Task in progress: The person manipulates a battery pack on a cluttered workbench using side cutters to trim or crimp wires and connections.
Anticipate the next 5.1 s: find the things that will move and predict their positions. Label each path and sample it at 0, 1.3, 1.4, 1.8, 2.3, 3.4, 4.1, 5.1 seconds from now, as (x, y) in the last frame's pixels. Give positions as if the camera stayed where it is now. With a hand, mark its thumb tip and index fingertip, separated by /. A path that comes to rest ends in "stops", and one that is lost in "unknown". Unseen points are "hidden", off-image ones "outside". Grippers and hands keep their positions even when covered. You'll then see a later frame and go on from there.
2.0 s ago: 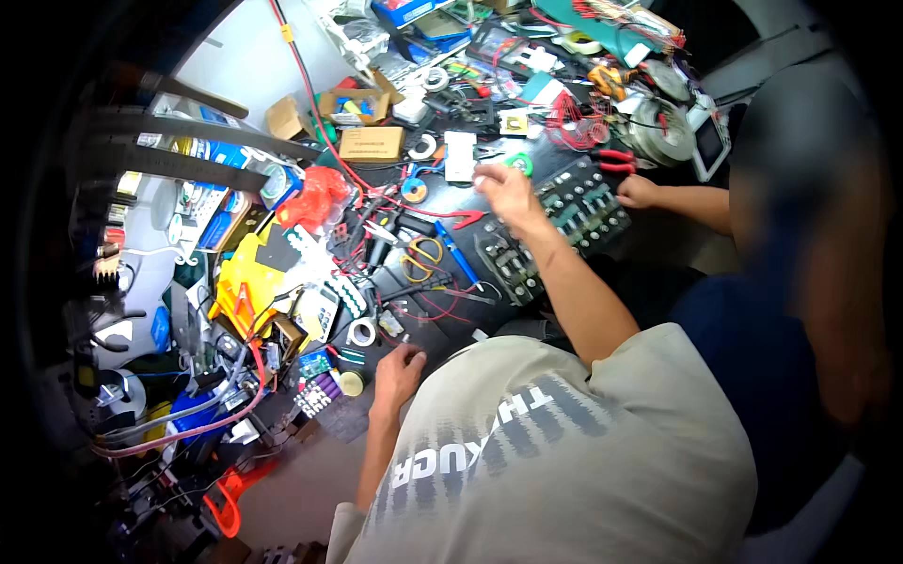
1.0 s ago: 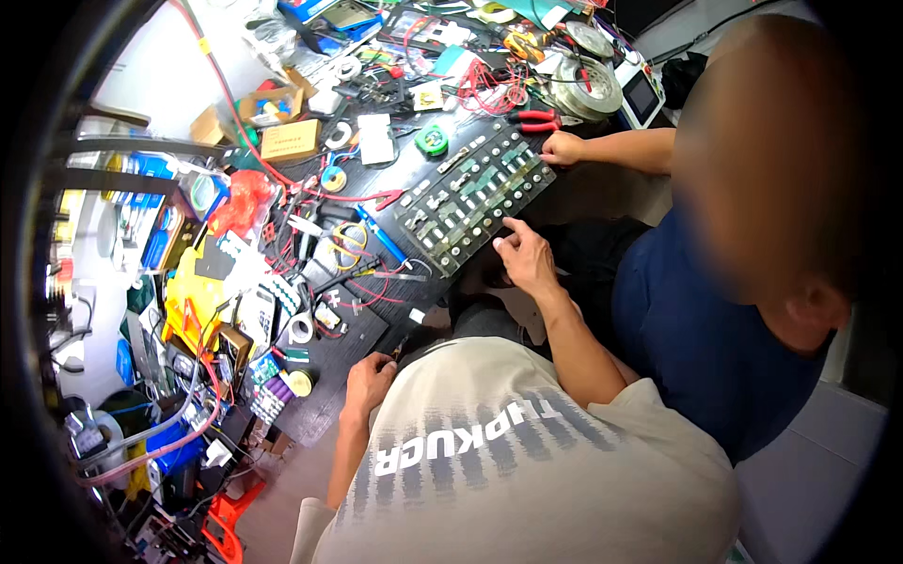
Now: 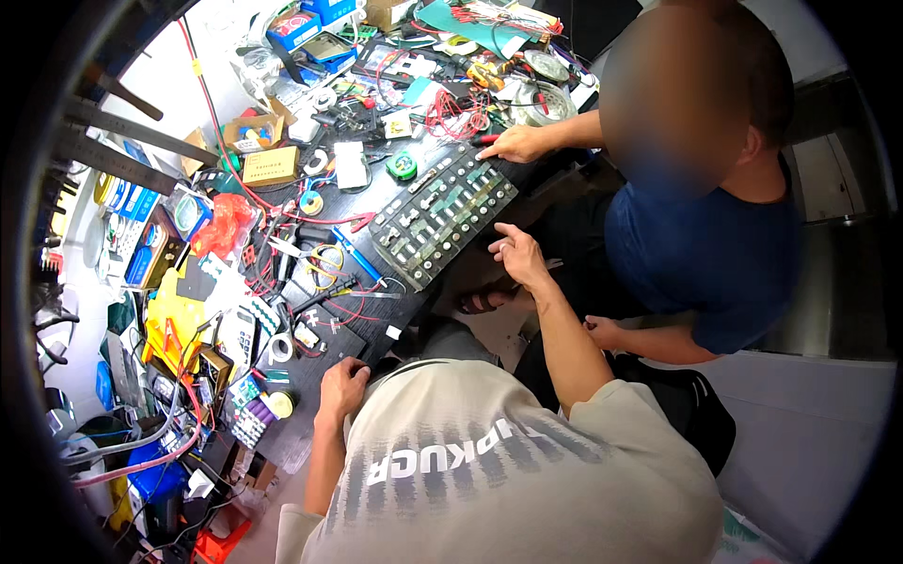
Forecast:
left hand: (365, 369)/(363, 368) (373, 352)/(360, 343) (376, 357)/(363, 342) (381, 350)/(371, 335) (379, 352)/(366, 335) (381, 357)/(364, 335) stops
right hand: (502, 241)/(496, 221) (490, 204)/(501, 187) (489, 174)/(502, 157) (475, 93)/(490, 94) (450, 221)/(469, 199) (430, 316)/(448, 261) (436, 312)/(449, 261) (445, 316)/(451, 261)

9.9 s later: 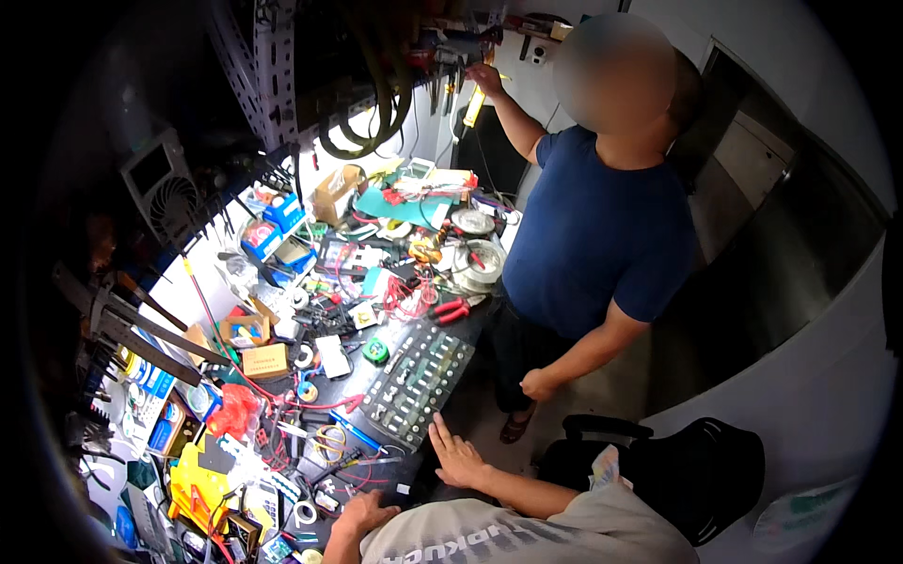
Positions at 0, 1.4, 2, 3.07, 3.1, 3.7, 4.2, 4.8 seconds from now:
thin metal strip: hidden (314, 492) (319, 494) (240, 475) (240, 473) hidden hidden hidden
left hand: (399, 511)/(376, 497) (379, 518)/(376, 518) (337, 513)/(333, 517) (249, 494)/(234, 488) (246, 495)/(226, 488) (347, 508)/(338, 503) (376, 506)/(360, 499) (387, 504)/(374, 502)
right hand: (441, 470)/(432, 424) (457, 459)/(478, 454) (464, 463)/(485, 458) (463, 466)/(475, 464) (463, 466)/(475, 464) (459, 469)/(469, 466) (449, 434)/(456, 433) (458, 303)/(464, 307)

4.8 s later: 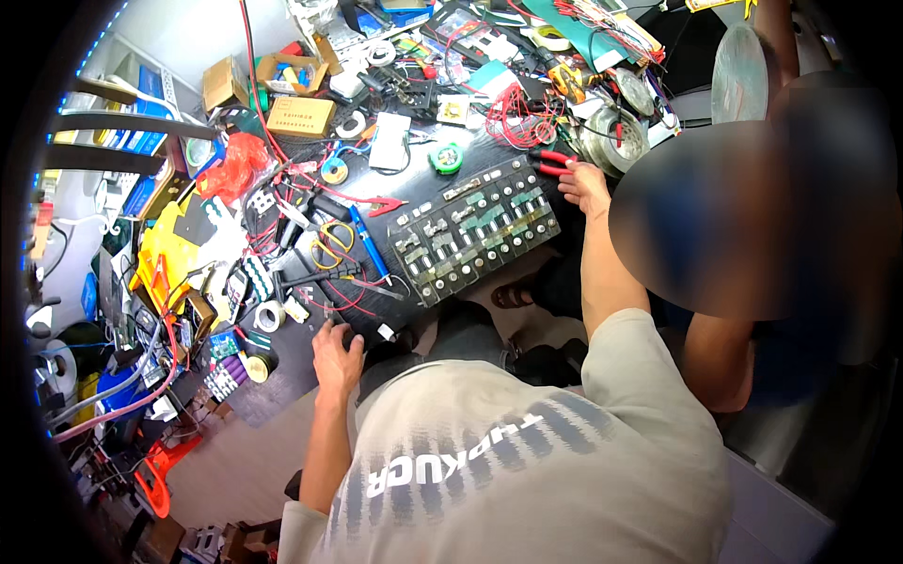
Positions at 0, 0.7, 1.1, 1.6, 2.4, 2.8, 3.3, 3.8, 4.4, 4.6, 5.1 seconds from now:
red-handled side cutters: (552, 164) (534, 162) (561, 169) (577, 210) (526, 222) (563, 185) (523, 147) (525, 154) (494, 147) (491, 147) (482, 159)
left hand: (358, 339)/(345, 327) (360, 356)/(346, 340) (360, 353)/(347, 337) (415, 283)/(420, 282) (461, 214)/(486, 211) (467, 228)/(466, 219) (466, 192)/(464, 178) (456, 188)/(466, 178) (450, 196)/(457, 181) stops
right hand: (565, 158)/(566, 165) (534, 149)/(547, 153) (555, 150)/(565, 154) (558, 226)/(556, 202) (523, 236)/(533, 207) (554, 181)/(559, 161) (529, 138)/(543, 105) (539, 135)/(552, 118) (497, 109)/(507, 98) (492, 112)/(508, 104) (503, 145)/(519, 120)

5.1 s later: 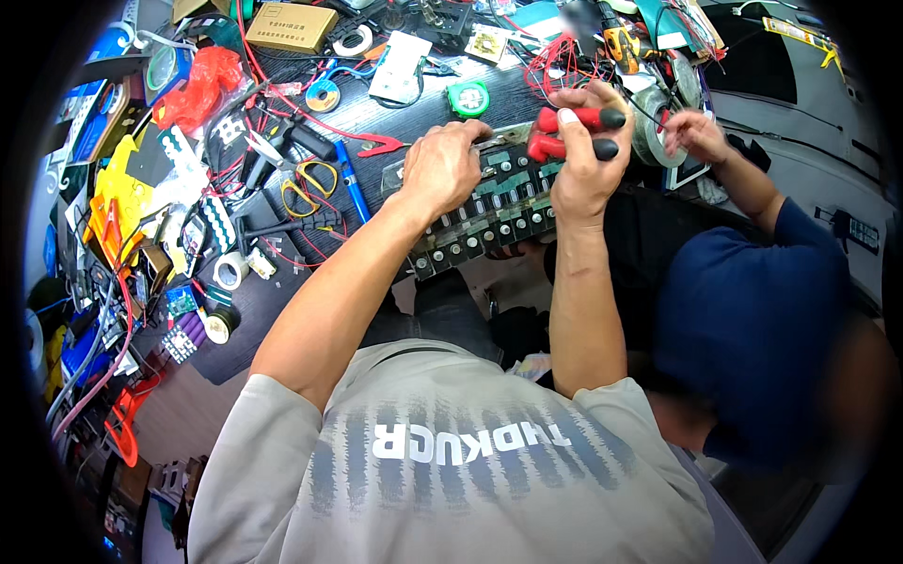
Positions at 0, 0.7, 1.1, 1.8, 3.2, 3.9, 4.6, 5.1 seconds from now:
red-handled side cutters: (556, 135) (554, 124) (554, 133) (551, 134) (565, 137) (541, 161) (526, 149) (509, 136)
left hand: (475, 150)/(483, 132) (500, 149)/(497, 127) (505, 148)/(499, 128) (515, 161)/(494, 130) (459, 276)/(483, 237) (450, 279)/(474, 238) (439, 265)/(464, 225) (431, 260)/(459, 212)
right hand: (564, 112)/(592, 86) (566, 106)/(598, 65) (563, 122)/(590, 96) (560, 117)/(579, 106) (587, 102)/(597, 95) (558, 133)/(568, 134) (513, 129)/(535, 126) (501, 126)/(526, 122)

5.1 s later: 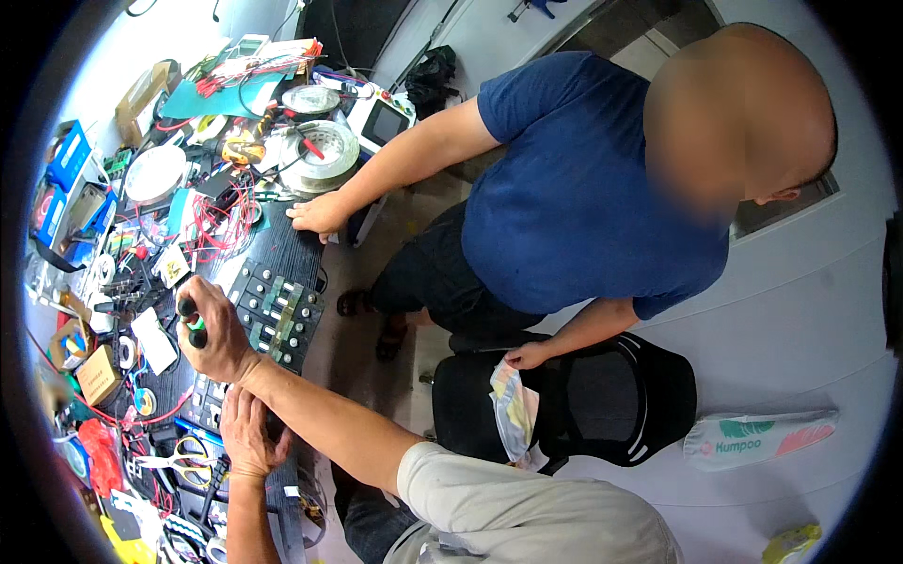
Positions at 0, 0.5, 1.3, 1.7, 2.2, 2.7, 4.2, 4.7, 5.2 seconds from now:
red-handled side cutters: (195, 323) (194, 324) (196, 325) (190, 338) (195, 384) (161, 266) (196, 280) (187, 280) (160, 327)
left hand: (288, 429)/(259, 384) (287, 430)/(258, 384) (286, 431)/(259, 384) (287, 433)/(261, 393) (293, 437)/(269, 384) (294, 431)/(273, 386) (287, 430)/(266, 383) (293, 427)/(274, 381) (281, 412)/(269, 385)
right hand: (189, 322)/(187, 306) (187, 324)/(186, 307) (187, 322)/(187, 307) (183, 333)/(180, 316) (184, 377)/(180, 361) (142, 292)/(155, 255) (181, 285)/(190, 268) (179, 277)/(186, 266) (151, 326)/(158, 300)

